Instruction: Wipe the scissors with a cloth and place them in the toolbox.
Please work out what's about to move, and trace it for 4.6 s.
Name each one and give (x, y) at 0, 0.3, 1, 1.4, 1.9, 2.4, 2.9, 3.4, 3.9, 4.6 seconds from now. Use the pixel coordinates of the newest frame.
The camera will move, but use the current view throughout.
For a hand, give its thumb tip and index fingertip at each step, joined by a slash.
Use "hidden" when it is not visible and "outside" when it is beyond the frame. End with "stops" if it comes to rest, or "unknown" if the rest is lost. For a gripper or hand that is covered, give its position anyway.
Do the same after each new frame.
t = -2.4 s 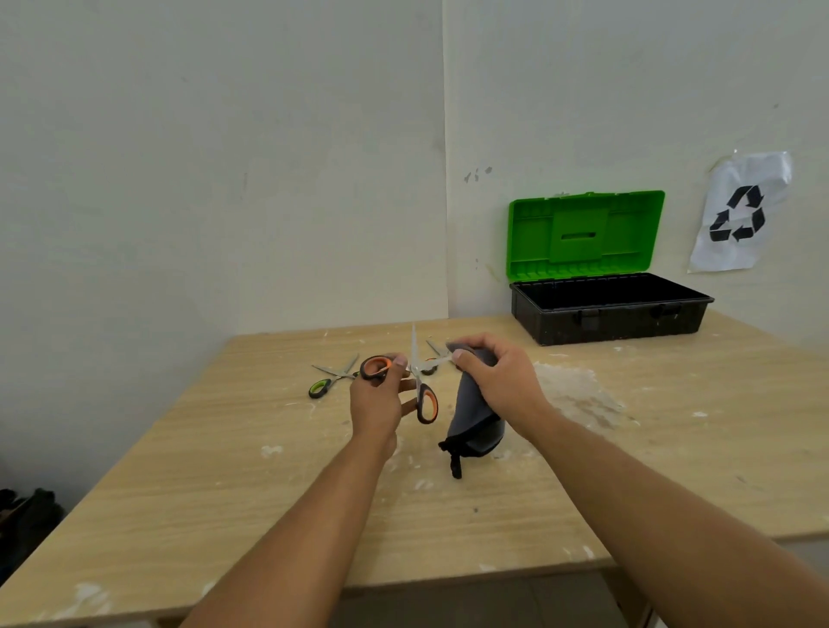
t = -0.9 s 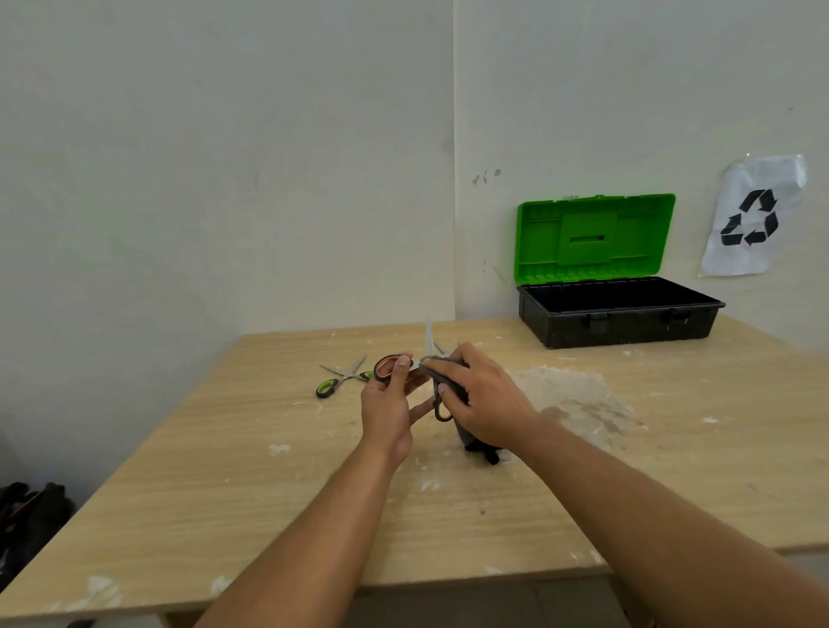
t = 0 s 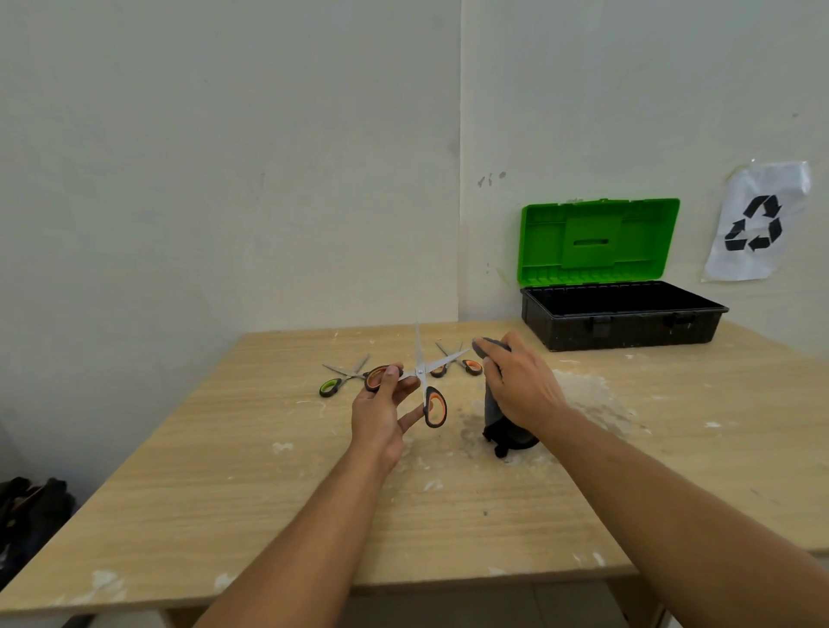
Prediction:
orange-handled scissors: (420, 373) (422, 376) (437, 385) (431, 396) (416, 382) (403, 366) (422, 357) (452, 357) (487, 344) (581, 315)
gray cloth with black trim: (503, 417) (481, 419) (496, 406) (505, 407) (480, 425) (487, 440) (495, 435) stops
left hand: (397, 369)/(406, 370) (402, 364)/(410, 368) (415, 373)/(423, 377) (409, 384)/(418, 389) (394, 374)/(401, 378) (383, 363)/(388, 363) (386, 359)/(400, 360) (441, 378)/(436, 374) (486, 366)/(477, 360) (561, 355)/(546, 358)
right hand: (490, 356)/(479, 336) (450, 376)/(426, 357) (456, 348)/(434, 333) (473, 346)/(455, 333) (452, 371)/(433, 351) (454, 404)/(454, 396) (446, 366)/(444, 376) (470, 356)/(466, 368) (477, 352)/(505, 377) (573, 321)/(598, 343)

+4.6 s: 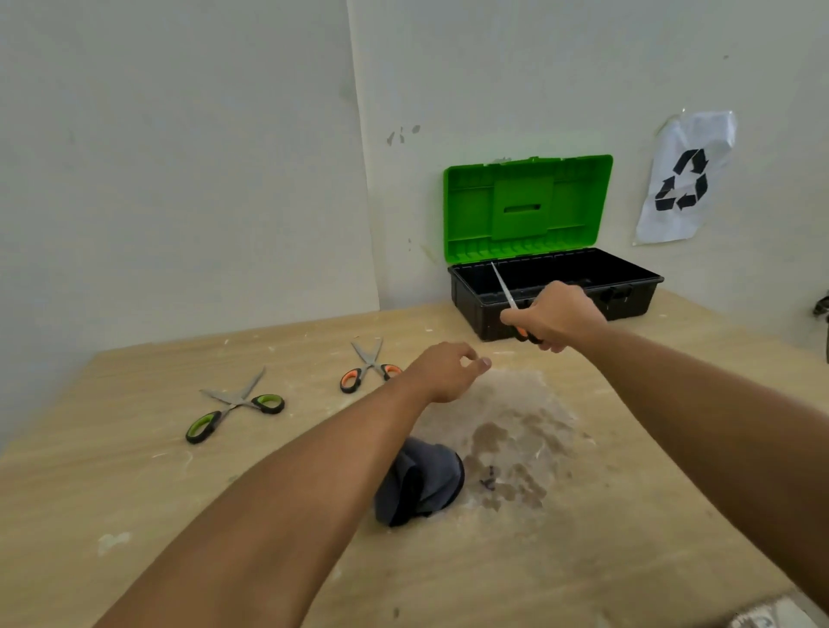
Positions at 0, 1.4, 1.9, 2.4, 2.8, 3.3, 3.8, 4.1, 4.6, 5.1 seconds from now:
orange-handled scissors: (370, 365) (370, 365) (370, 365) (370, 365) (370, 365) (371, 367) (361, 362) (340, 359) (342, 364) (348, 373)
gray cloth with black trim: (420, 479) (420, 479) (420, 479) (410, 489) (413, 458) (438, 430) (441, 434) (425, 444) (412, 458) (432, 453)
left hand: (491, 355)/(476, 356) (519, 367)/(473, 332) (413, 356)/(413, 367) (349, 470)/(373, 455) (367, 395)/(374, 389) (363, 364)/(354, 371) (353, 386)/(348, 393) (346, 380)/(353, 382) (354, 386)/(343, 392) (368, 391)/(323, 404)
right hand: (504, 314)/(533, 337) (522, 272)/(532, 281) (421, 384)/(437, 398) (361, 471)/(377, 457) (374, 421)/(390, 413) (424, 375)/(414, 383) (421, 378)/(420, 387) (387, 384)/(396, 387) (376, 398)/(382, 410) (376, 380)/(386, 385)

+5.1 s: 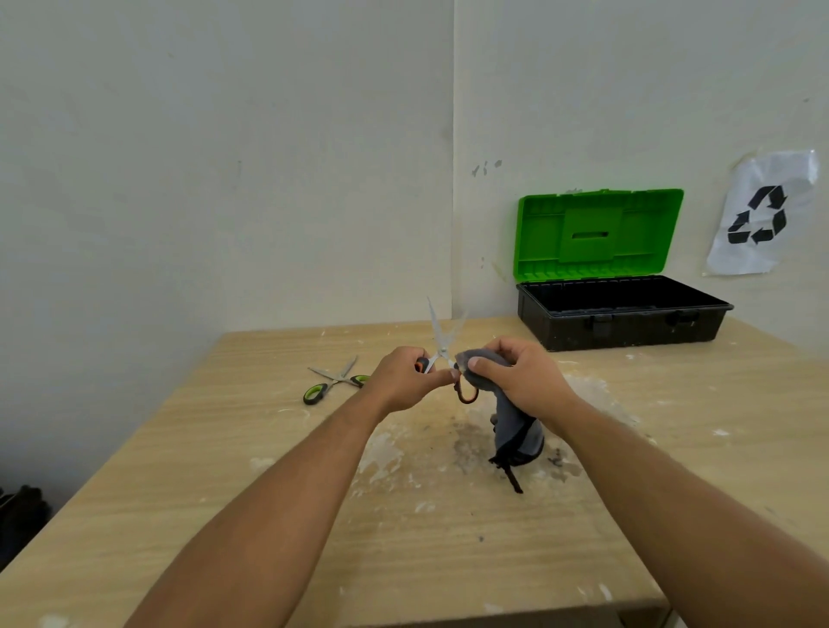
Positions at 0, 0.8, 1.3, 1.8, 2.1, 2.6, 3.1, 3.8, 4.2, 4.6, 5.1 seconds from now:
orange-handled scissors: (444, 355) (434, 366) (437, 358) (440, 362) (441, 366) (440, 370) (443, 375) (446, 378) (440, 381) (445, 382) (445, 388)
gray cloth with black trim: (513, 422) (505, 408) (490, 410) (489, 413) (496, 410) (501, 411) (511, 416) (509, 427) (493, 408) (459, 372) (490, 352)
left hand: (461, 369)/(423, 377) (456, 380)/(415, 392) (460, 377)/(421, 389) (466, 382)/(426, 394) (465, 377)/(421, 392) (464, 384)/(420, 395) (463, 403)/(422, 403) (469, 396)/(420, 399) (468, 396)/(418, 401) (468, 396)/(416, 399) (471, 413)/(420, 413)
right hand: (469, 360)/(477, 364) (449, 359)/(468, 367) (436, 360)/(458, 369) (438, 361)/(459, 370) (449, 353)/(475, 367) (448, 360)/(466, 370) (460, 379)/(481, 381) (452, 384)/(477, 389) (468, 345)/(474, 347) (455, 384)/(442, 368) (483, 357)/(472, 341)

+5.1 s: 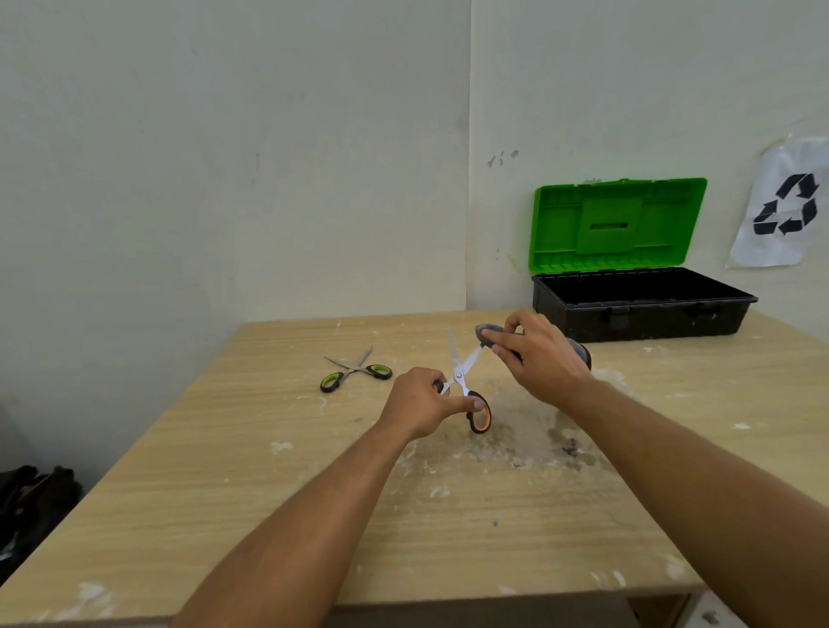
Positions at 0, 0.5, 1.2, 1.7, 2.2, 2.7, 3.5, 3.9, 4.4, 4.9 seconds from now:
orange-handled scissors: (460, 377) (456, 381) (470, 396) (456, 379) (461, 376) (461, 387) (464, 382) (470, 376) (439, 365) (441, 362)
gray cloth with black trim: (505, 342) (470, 359) (523, 370) (519, 398) (502, 387) (519, 390) (531, 440) (522, 433) (507, 407) (473, 389)
left hand: (486, 402)/(435, 401) (480, 403)/(427, 396) (492, 427)/(435, 409) (481, 396)/(447, 405) (484, 383)/(474, 403) (478, 409)/(448, 414) (460, 385)/(439, 385) (474, 385)/(462, 374) (421, 352)/(430, 366) (410, 346)/(431, 356)
right hand: (498, 347)/(487, 331) (473, 372)/(458, 358) (490, 330)/(477, 322) (506, 346)/(495, 338) (506, 329)/(482, 331) (509, 333)/(499, 343) (479, 385)/(488, 396) (471, 375)/(476, 389) (497, 347)/(488, 353) (451, 373)/(444, 348)

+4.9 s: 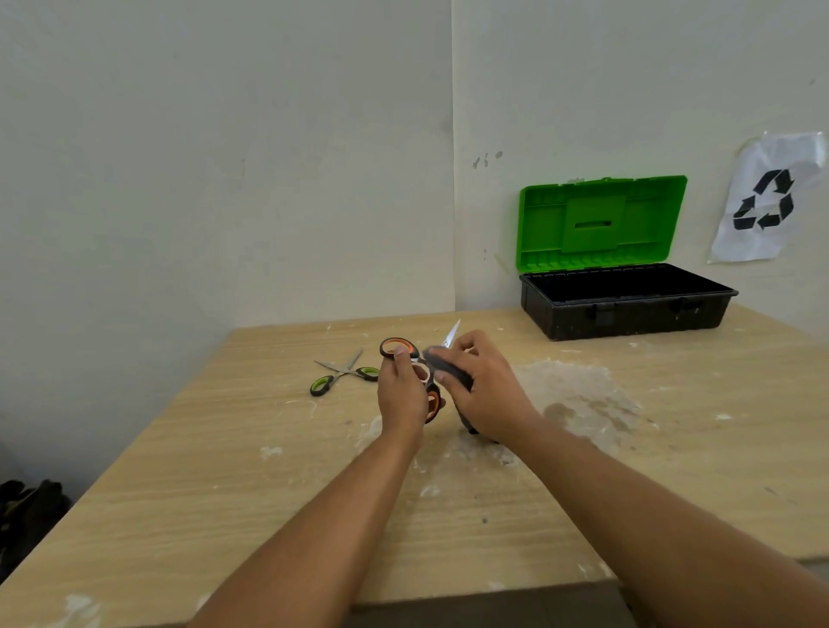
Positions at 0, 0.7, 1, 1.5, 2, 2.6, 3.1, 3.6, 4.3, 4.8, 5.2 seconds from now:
orange-handled scissors: (429, 363) (424, 360) (422, 361) (420, 361) (419, 362) (413, 354) (411, 351) (407, 350) (413, 350) (417, 355) (415, 357)
gray cloth with black trim: (460, 388) (459, 383) (457, 378) (450, 383) (446, 389) (477, 379) (486, 371) (504, 387) (480, 366) (493, 362) (508, 363)
left hand: (397, 347)/(419, 356) (397, 345)/(414, 351) (391, 344)/(401, 351) (401, 347)/(403, 354) (391, 349)/(399, 352) (374, 345)/(385, 347) (371, 343)/(382, 345) (367, 338)/(376, 342) (384, 333)/(394, 339) stops
right hand: (439, 373)/(430, 348) (444, 375)/(428, 358) (445, 367)/(432, 349) (438, 376)/(425, 356) (438, 387)/(418, 372) (447, 372)/(438, 344) (465, 367)/(449, 338) (503, 343)/(503, 320) (449, 377)/(429, 339) (460, 368)/(448, 319) (483, 360)/(469, 324)

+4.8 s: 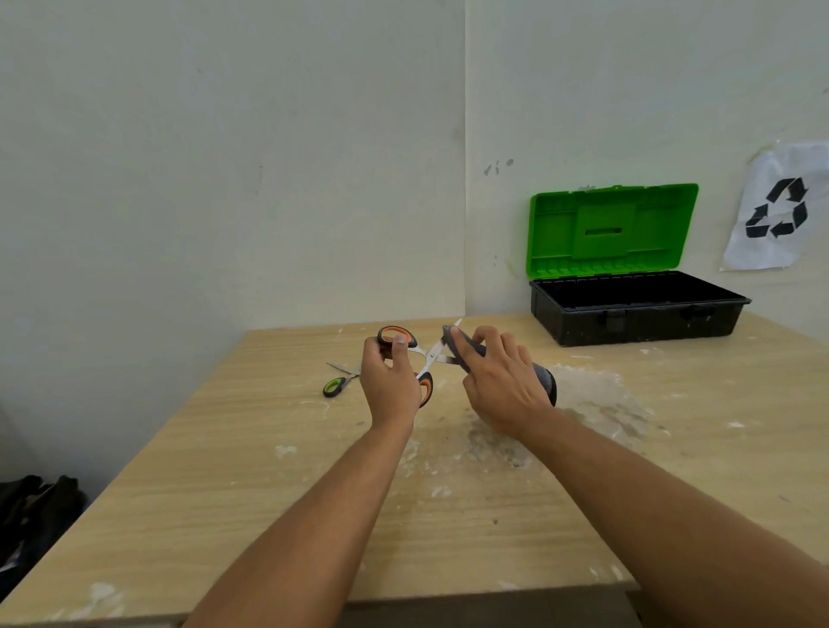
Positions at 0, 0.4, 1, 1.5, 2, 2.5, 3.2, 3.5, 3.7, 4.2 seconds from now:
orange-handled scissors: (429, 357) (427, 360) (432, 369) (431, 364) (418, 370) (423, 363) (444, 342) (476, 336) (478, 340) (520, 327)
gray cloth with black trim: (505, 365) (519, 367) (504, 396) (513, 398) (523, 426) (474, 395) (496, 432) stops
left hand: (395, 334)/(403, 341) (396, 335)/(404, 342) (405, 341)/(413, 349) (401, 341)/(412, 348) (386, 353)/(402, 356) (393, 347)/(404, 351) (406, 339)/(417, 343) (433, 350)/(450, 362) (463, 361)/(469, 380) (515, 360)/(515, 373)
right hand: (472, 371)/(460, 323) (494, 364)/(480, 328) (494, 359)/(468, 330) (516, 365)/(501, 339) (516, 380)/(492, 372) (459, 381)/(435, 365) (448, 366)/(445, 387) (482, 349)/(479, 365) (490, 351)/(486, 368) (499, 329)/(510, 352)

